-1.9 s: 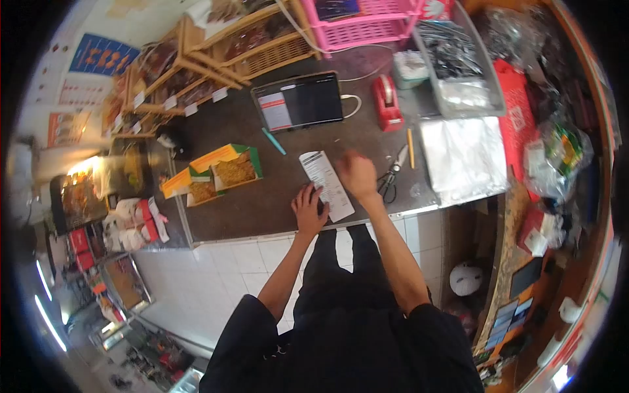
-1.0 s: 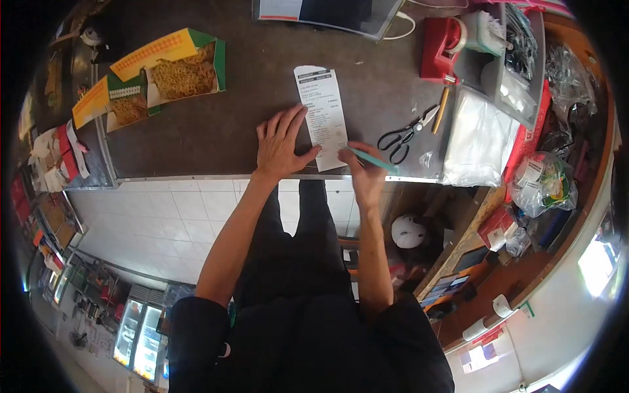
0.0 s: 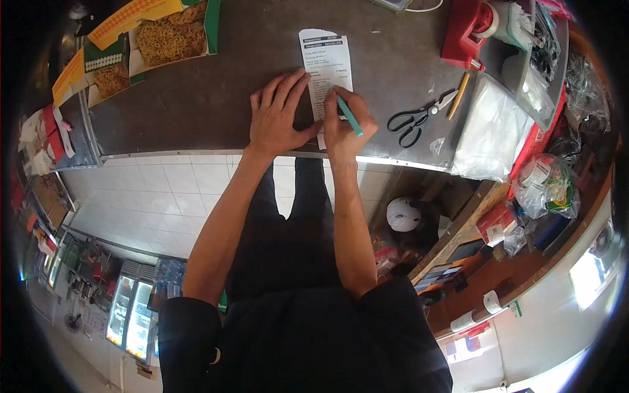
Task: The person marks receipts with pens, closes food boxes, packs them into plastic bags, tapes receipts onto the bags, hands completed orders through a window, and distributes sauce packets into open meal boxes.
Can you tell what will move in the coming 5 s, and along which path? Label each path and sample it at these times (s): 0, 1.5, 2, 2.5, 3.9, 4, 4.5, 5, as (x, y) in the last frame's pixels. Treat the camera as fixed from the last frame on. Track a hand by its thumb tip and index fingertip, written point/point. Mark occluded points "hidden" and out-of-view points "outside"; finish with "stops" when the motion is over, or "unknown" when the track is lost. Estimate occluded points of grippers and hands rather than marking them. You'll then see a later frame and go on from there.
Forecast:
white printed receipt: (328, 83) (329, 87) (331, 88) (331, 91) (352, 86) (352, 93) (351, 99) (351, 99)
light blue pen: (348, 115) (353, 137) (369, 71) stops
yellow pen: (458, 95) (458, 95) (458, 95) (459, 90) (341, 110) (375, 116) (481, 187) (426, 42)
left hand: (315, 124)/(308, 78) (320, 127)/(309, 79) (324, 131)/(306, 77) (322, 130)/(308, 77) (319, 130)/(307, 77) (321, 128)/(313, 78) (329, 126)/(327, 91) (323, 123)/(322, 94)
right hand: (329, 95)/(334, 90) (335, 117)/(340, 114) (389, 119)/(398, 120) (459, 109)/(463, 108) (327, 100)/(332, 97) (362, 101)/(360, 105) (509, 206)/(488, 203) (439, 179)/(438, 174)

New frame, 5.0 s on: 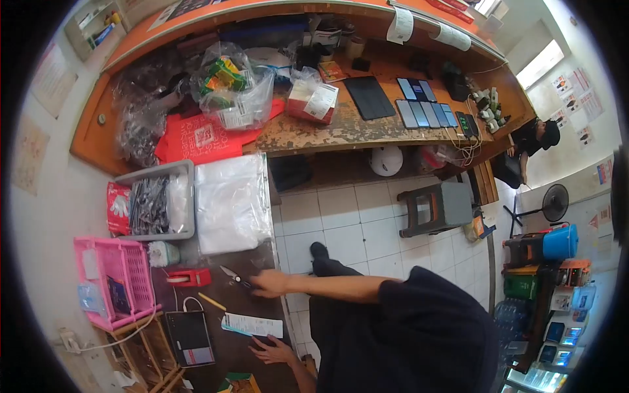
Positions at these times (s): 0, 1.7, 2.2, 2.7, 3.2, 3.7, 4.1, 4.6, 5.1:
green pen: hidden hidden hidden (409, 169) (394, 154) (359, 81) (363, 83) (352, 65) (307, 76)

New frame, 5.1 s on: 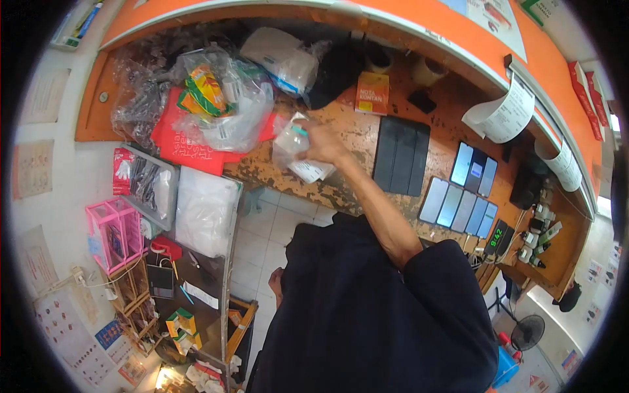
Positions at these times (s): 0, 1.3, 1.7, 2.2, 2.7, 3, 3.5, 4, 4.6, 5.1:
green pen: (299, 131) hidden (191, 60) (218, 251) (197, 299) (200, 297) (196, 292) (209, 301) (189, 277) (189, 277)
bagged red and white food box with receipt: (303, 150) outside outside outside outside outside outside hidden hidden hidden
left hand: (278, 269)/(279, 267) (290, 280)/(290, 277) (322, 309)/(324, 307) (248, 324)/(247, 323) (205, 307)/(191, 300) (206, 307)/(193, 299) (209, 306)/(194, 299) (210, 306)/(193, 299) (207, 306)/(193, 299) (212, 341)/(206, 342)

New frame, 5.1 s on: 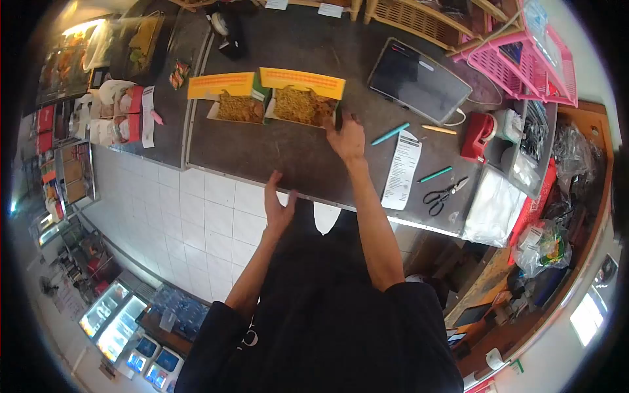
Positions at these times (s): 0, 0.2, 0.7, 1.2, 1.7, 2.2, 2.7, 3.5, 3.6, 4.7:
yellow and cream noodle box: (302, 99) (308, 109) (333, 141) (339, 142) (337, 150) (345, 140) (342, 141) (338, 149) (333, 154) (354, 204)
left hand: (294, 191)/(279, 171) (271, 162)/(260, 145) (315, 129)/(308, 109) (301, 119)/(307, 103) (304, 143)/(305, 128) (309, 132)/(310, 129) (308, 149)/(309, 130) (308, 150)/(307, 148) (303, 156)/(303, 150) (321, 215)/(327, 197)
right hand: (335, 122)/(343, 118) (343, 135)/(345, 131) (353, 142)/(374, 139) (384, 161)/(386, 139) (371, 176)/(373, 155) (380, 157)/(376, 149) (379, 175)/(380, 160) (360, 167)/(371, 162) (358, 169)/(370, 161) (479, 168)/(474, 170)

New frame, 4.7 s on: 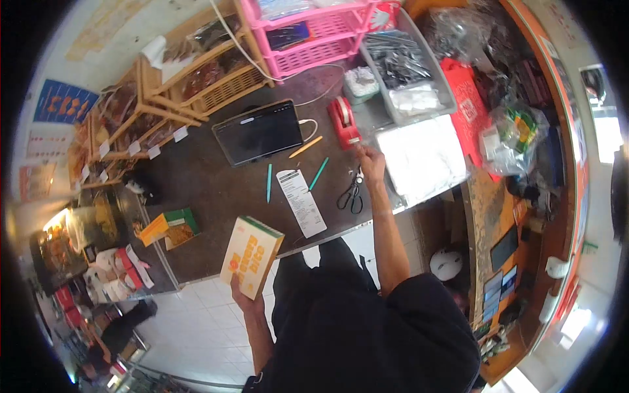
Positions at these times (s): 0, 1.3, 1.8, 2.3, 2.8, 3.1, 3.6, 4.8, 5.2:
yellow and cream noodle box: (251, 256) (183, 244) (212, 242) (245, 233) (263, 214) stops
yellow and cream noodle box: (171, 229) (171, 229) (171, 229) (171, 229) (171, 229) (171, 229) (174, 232) (184, 237) (219, 214)
left hand: (233, 276)/(237, 261) (176, 281)/(181, 264) (195, 296)/(194, 274) (229, 252)/(233, 246) (242, 221)/(239, 219) (206, 245)/(192, 237) (154, 246)/(150, 235) (168, 249)/(174, 240) (192, 231)/(200, 215)
right hand: (357, 146)/(359, 149) (203, 266)/(213, 269) (218, 261)/(209, 237) (292, 213)/(291, 217) (280, 225)/(282, 220) (192, 230)/(197, 215) (184, 222)/(169, 215) (189, 240)/(195, 224) (354, 125)/(364, 127)

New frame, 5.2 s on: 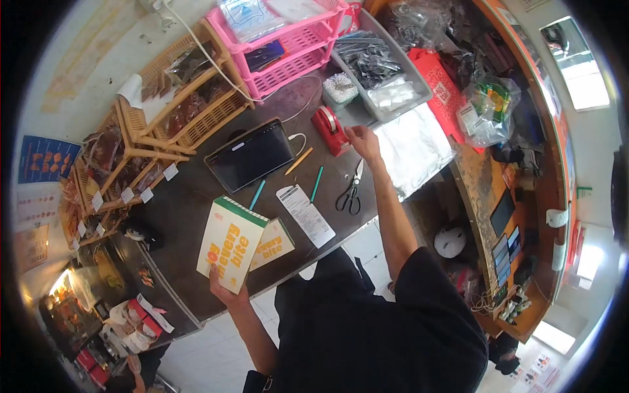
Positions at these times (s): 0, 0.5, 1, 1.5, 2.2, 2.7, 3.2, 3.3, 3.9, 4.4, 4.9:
yellow and cream noodle box: (231, 245) (244, 253) (230, 232) (195, 258) (260, 268) (259, 248) stops
clear plastic bag: hidden hidden hidden hidden hidden (417, 156) (420, 147) (421, 147) (421, 153) (424, 167) (501, 191)
left hand: (211, 268)/(213, 250) (230, 274)/(228, 259) (211, 259)/(210, 240) (177, 287)/(180, 265) (242, 274)/(241, 264) (233, 257)/(212, 255) (425, 195)/(424, 187) (442, 190)/(441, 181) (432, 180)/(425, 165) (434, 176)/(422, 170) (473, 169)/(453, 139)
right hand: (342, 131)/(350, 131) (350, 148)/(351, 154) (331, 180)/(332, 184) (224, 273)/(227, 268) (271, 264)/(275, 245) (323, 224)/(336, 207) (416, 158)/(414, 152) (418, 157)/(415, 152) (419, 160)/(417, 159) (454, 174)/(446, 169) (518, 180)/(512, 175)

